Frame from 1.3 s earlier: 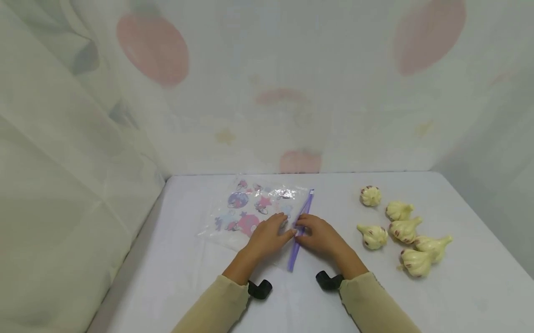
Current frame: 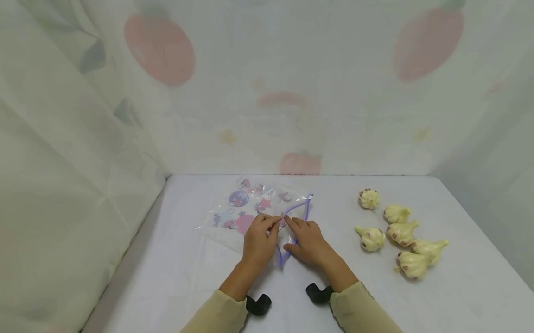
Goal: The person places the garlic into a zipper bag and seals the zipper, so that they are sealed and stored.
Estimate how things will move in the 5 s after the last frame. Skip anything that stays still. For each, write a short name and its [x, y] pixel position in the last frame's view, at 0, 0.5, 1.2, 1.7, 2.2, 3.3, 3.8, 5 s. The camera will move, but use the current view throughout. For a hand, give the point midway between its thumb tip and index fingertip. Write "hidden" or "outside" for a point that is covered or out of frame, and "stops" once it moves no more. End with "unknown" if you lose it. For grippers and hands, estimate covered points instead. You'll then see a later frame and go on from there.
garlic bulb: [372, 239] [372, 239] [372, 239] [372, 239] [372, 239] [346, 227] [339, 222] [339, 212]
right hand: [279, 233] [282, 229] [284, 230] [311, 215] [354, 222] [336, 224] [331, 219] [331, 211]

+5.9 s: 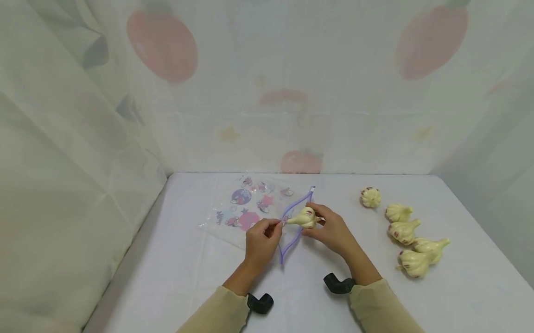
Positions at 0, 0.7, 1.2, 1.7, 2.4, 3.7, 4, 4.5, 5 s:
garlic bulb: [305, 217] [301, 221] [298, 224] [298, 221] [291, 218] stops
garlic bulb: [415, 264] [415, 264] [415, 264] [415, 264] [415, 264] [415, 264] [414, 264] [406, 262] [386, 256]
right hand: [299, 219] [293, 222] [291, 223] [293, 222] [286, 219] [413, 241] [411, 253] [399, 253] [380, 249]

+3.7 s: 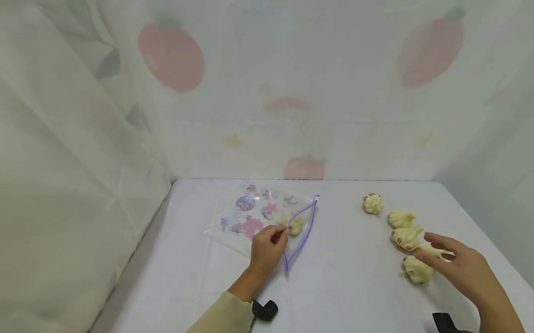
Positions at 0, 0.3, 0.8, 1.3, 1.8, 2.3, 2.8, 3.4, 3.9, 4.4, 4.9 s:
garlic bulb: [418, 269] [419, 269] [411, 267] [390, 261] [387, 260] [379, 257] [374, 256] [357, 219] [332, 209] [321, 221] [313, 224]
right hand: [417, 246] [415, 258] [403, 259] [384, 254] [380, 259] [368, 254] [365, 254] [349, 219] [325, 208] [314, 222] [306, 224]

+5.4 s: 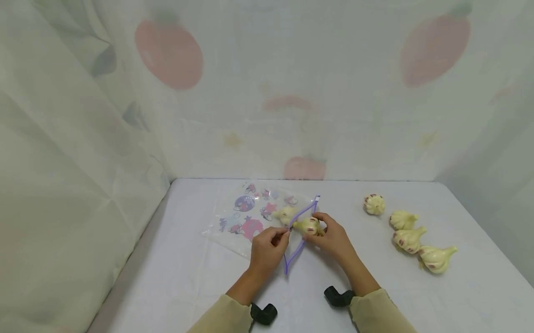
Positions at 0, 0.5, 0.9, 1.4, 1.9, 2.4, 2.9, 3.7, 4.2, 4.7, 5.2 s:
garlic bulb: [309, 227] [307, 226] [304, 224] [302, 225] [295, 220] [289, 217] stops
right hand: [302, 227] [301, 227] [297, 224] [297, 224] [292, 220] [289, 224] [298, 220] [396, 202] [402, 219] stops

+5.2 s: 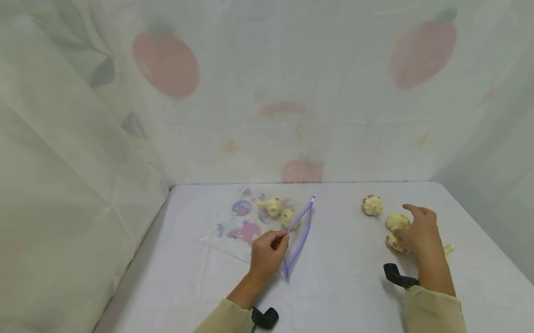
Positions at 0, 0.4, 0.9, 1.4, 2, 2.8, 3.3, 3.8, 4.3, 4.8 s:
garlic bulb: [397, 241] [393, 242] [389, 240] [379, 231] [369, 227] [365, 227] [369, 219] [374, 214] [373, 213] [368, 213]
right hand: [397, 220] [392, 218] [385, 218] [373, 223] [363, 222] [357, 225] [361, 216] [364, 211] [362, 210] [356, 210]

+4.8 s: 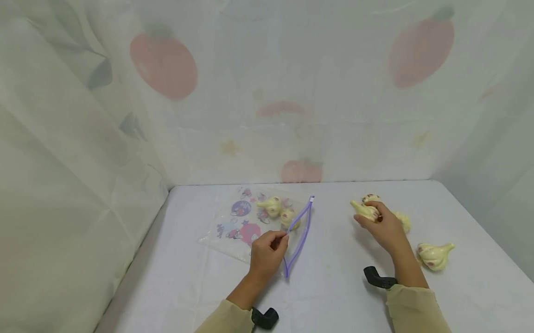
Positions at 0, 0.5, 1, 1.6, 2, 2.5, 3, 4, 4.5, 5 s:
garlic bulb: [367, 213] [353, 217] [337, 222] [309, 224] [302, 223] [297, 223] [289, 219] [282, 220] stops
right hand: [356, 209] [340, 215] [329, 218] [303, 224] [295, 223] [293, 223] [291, 224] [310, 214] [368, 198] [384, 206]

